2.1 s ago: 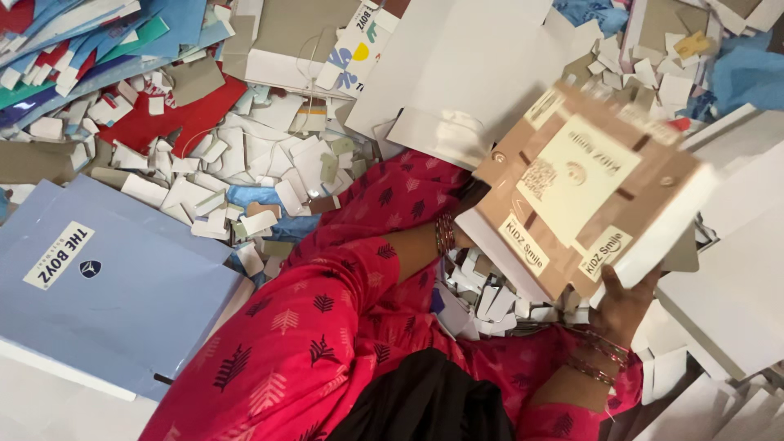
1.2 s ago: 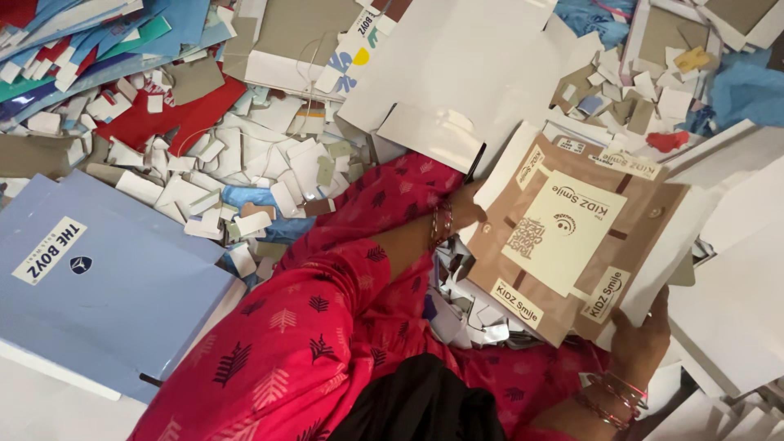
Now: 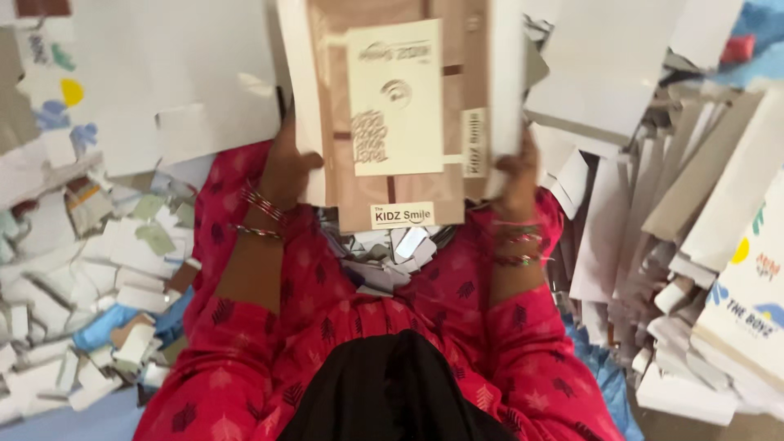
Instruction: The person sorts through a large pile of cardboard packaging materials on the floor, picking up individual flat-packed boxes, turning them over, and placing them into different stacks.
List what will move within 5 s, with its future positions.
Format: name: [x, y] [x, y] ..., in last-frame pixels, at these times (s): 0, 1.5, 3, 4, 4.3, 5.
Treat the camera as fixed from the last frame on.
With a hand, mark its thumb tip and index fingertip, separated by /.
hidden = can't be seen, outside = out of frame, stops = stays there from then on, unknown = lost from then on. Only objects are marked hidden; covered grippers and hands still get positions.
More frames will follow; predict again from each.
brown KIDZ Smile flat box: [397, 104] [398, 116] [484, 122] [427, 48] [428, 79] [423, 97]
left hand: [321, 162]/[312, 99] [393, 141]/[370, 93] [396, 140]/[420, 144] [409, 192]/[413, 181] [380, 165]/[385, 161] [401, 184]/[401, 186]
right hand: [502, 163]/[514, 108] [395, 134]/[406, 95] [618, 37]/[619, 8] [450, 120]/[439, 116] [469, 148]/[450, 137] [455, 185]/[462, 172]

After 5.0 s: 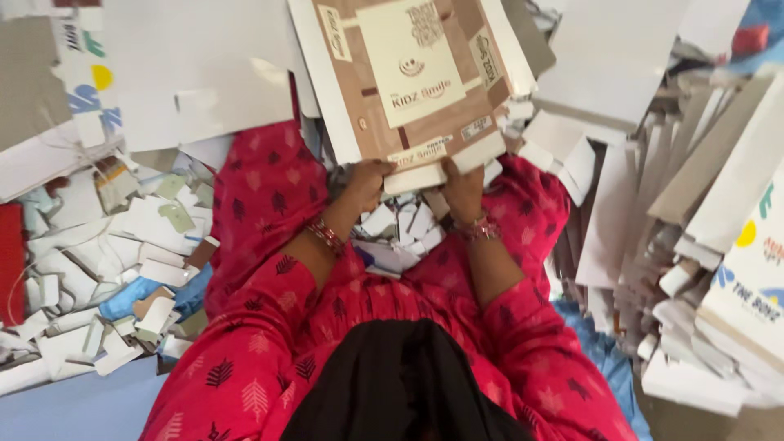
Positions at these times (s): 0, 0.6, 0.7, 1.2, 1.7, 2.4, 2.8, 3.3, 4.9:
brown KIDZ Smile flat box: [413, 71] [387, 71] [387, 66] [414, 62] [402, 95] [371, 97] [383, 101] [331, 152] [583, 109]
left hand: [393, 162]/[393, 164] [379, 149]/[372, 148] [371, 139]/[363, 132] [351, 134]/[349, 124] [378, 163]/[387, 134] [319, 125]/[316, 72] [339, 135]/[341, 118] [206, 81]/[250, 66] unknown
right hand: [444, 158]/[451, 146] [441, 154]/[435, 153] [446, 153]/[441, 151] [526, 140]/[496, 113] [448, 153]/[452, 134] [466, 162]/[459, 118] [444, 159]/[450, 137] [476, 193]/[467, 158] [561, 209]/[592, 167]

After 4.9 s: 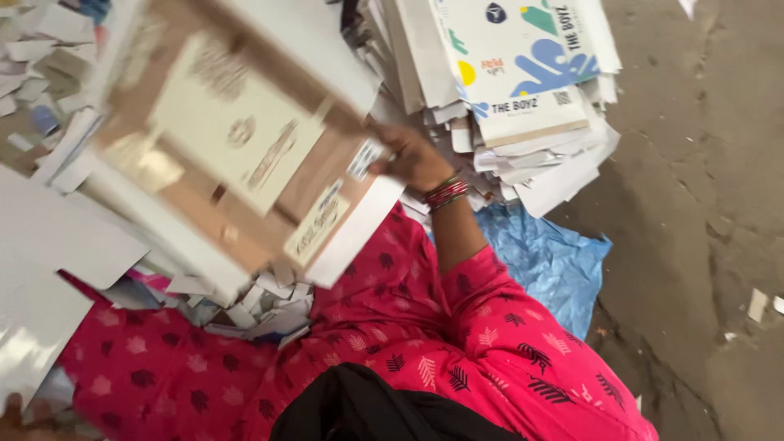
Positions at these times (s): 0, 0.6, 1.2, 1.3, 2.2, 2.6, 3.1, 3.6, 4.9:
brown KIDZ Smile flat box: [235, 132] [345, 87] [518, 39] [508, 48] [465, 97] stops
green Classy My Little Cheeks flat box: hidden [176, 183] [176, 183] [176, 183] [176, 183] [189, 184] [259, 80] [175, 190] [170, 176]
right hand: [367, 173]/[358, 125] [431, 123]/[433, 45] [579, 94]/[608, 63] [573, 114]/[607, 86] [273, 223]/[225, 209] [290, 217]/[253, 194] [288, 138]/[294, 118] [243, 221]/[243, 230] [283, 171]/[287, 177]

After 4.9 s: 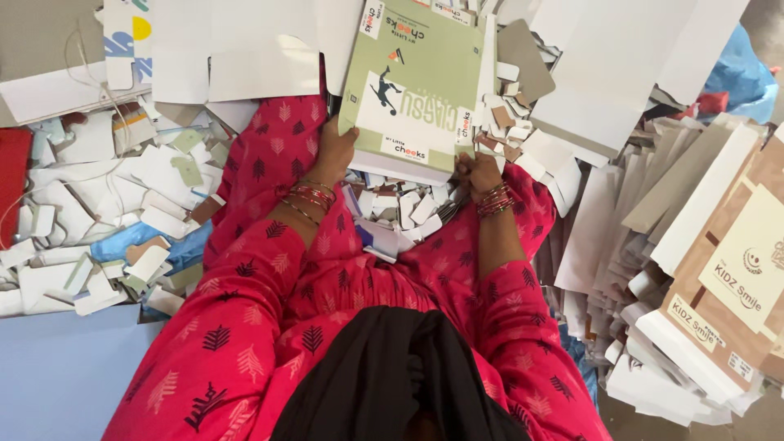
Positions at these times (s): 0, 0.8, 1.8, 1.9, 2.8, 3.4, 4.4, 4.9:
green Classy My Little Cheeks flat box: [413, 83] [406, 106] [405, 102] [405, 101] [431, 100] [441, 104] [420, 68] [431, 120]
left hand: [359, 129]/[359, 117] [337, 118]/[333, 110] [332, 113]/[329, 108] [335, 114]/[333, 108] [352, 122]/[361, 131] [373, 134]/[377, 145] [366, 176]/[362, 181] [337, 203]/[330, 204]
right hand: [462, 153]/[460, 160] [464, 160]/[457, 167] [443, 176]/[441, 179] [447, 177]/[442, 174] [461, 150]/[459, 151] [472, 151]/[473, 156] [481, 149]/[479, 137] [484, 139]/[476, 143]

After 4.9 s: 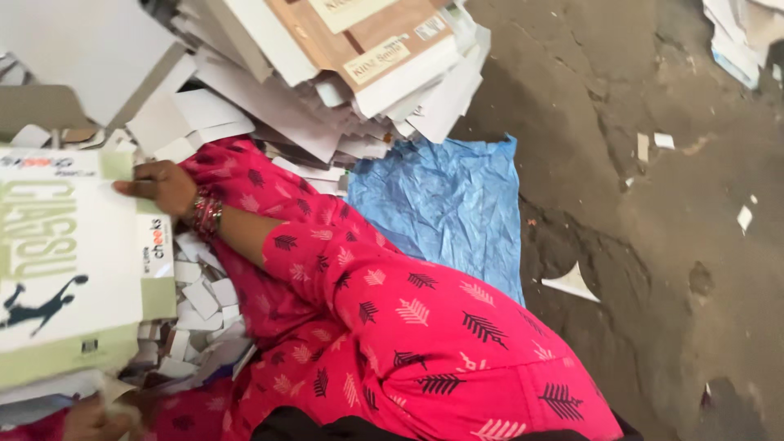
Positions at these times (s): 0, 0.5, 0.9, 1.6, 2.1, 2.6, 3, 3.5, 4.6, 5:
green Classy My Little Cheeks flat box: [55, 263] [36, 182] outside outside outside outside outside outside outside outside
left hand: [144, 395]/[147, 396] [31, 404]/[22, 374] [50, 361]/[33, 346] [76, 336]/[69, 320] [100, 322]/[101, 315] [116, 323]/[120, 309] [143, 319]/[133, 302] [148, 316]/[141, 299] [127, 311]/[128, 307] [127, 309]/[127, 308]
right hand: [123, 188]/[131, 194] [131, 235]/[127, 231] [133, 256]/[102, 254] [124, 318]/[128, 316] [109, 301]/[119, 293] [134, 335]/[158, 325] [127, 339]/[130, 331] [154, 354]/[147, 348] [147, 341]/[168, 325] [153, 334]/[159, 324]

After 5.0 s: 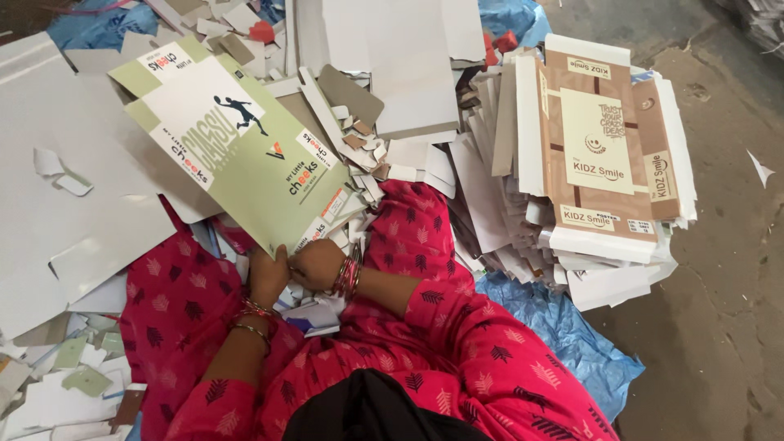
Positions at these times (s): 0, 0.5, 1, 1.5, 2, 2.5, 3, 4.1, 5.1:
green Classy My Little Cheeks flat box: [243, 147] [249, 140] [245, 137] [244, 164] [232, 167] [244, 154] [252, 171] [215, 120] [300, 174]
left hand: [284, 246]/[281, 246] [300, 259]/[302, 245] [282, 236]/[284, 233] [250, 229]/[258, 222] [163, 237]/[202, 198] [237, 227]/[258, 215] [296, 235]/[301, 228] [253, 232]/[241, 232] [258, 242]/[259, 225]
right hand: [295, 272]/[301, 269] [301, 274]/[297, 270] [365, 208]/[368, 224] [354, 191]/[350, 192] [327, 208]/[322, 216] [333, 203]/[326, 209] [311, 227]/[310, 241] [351, 204]/[339, 202] [362, 193]/[342, 177]

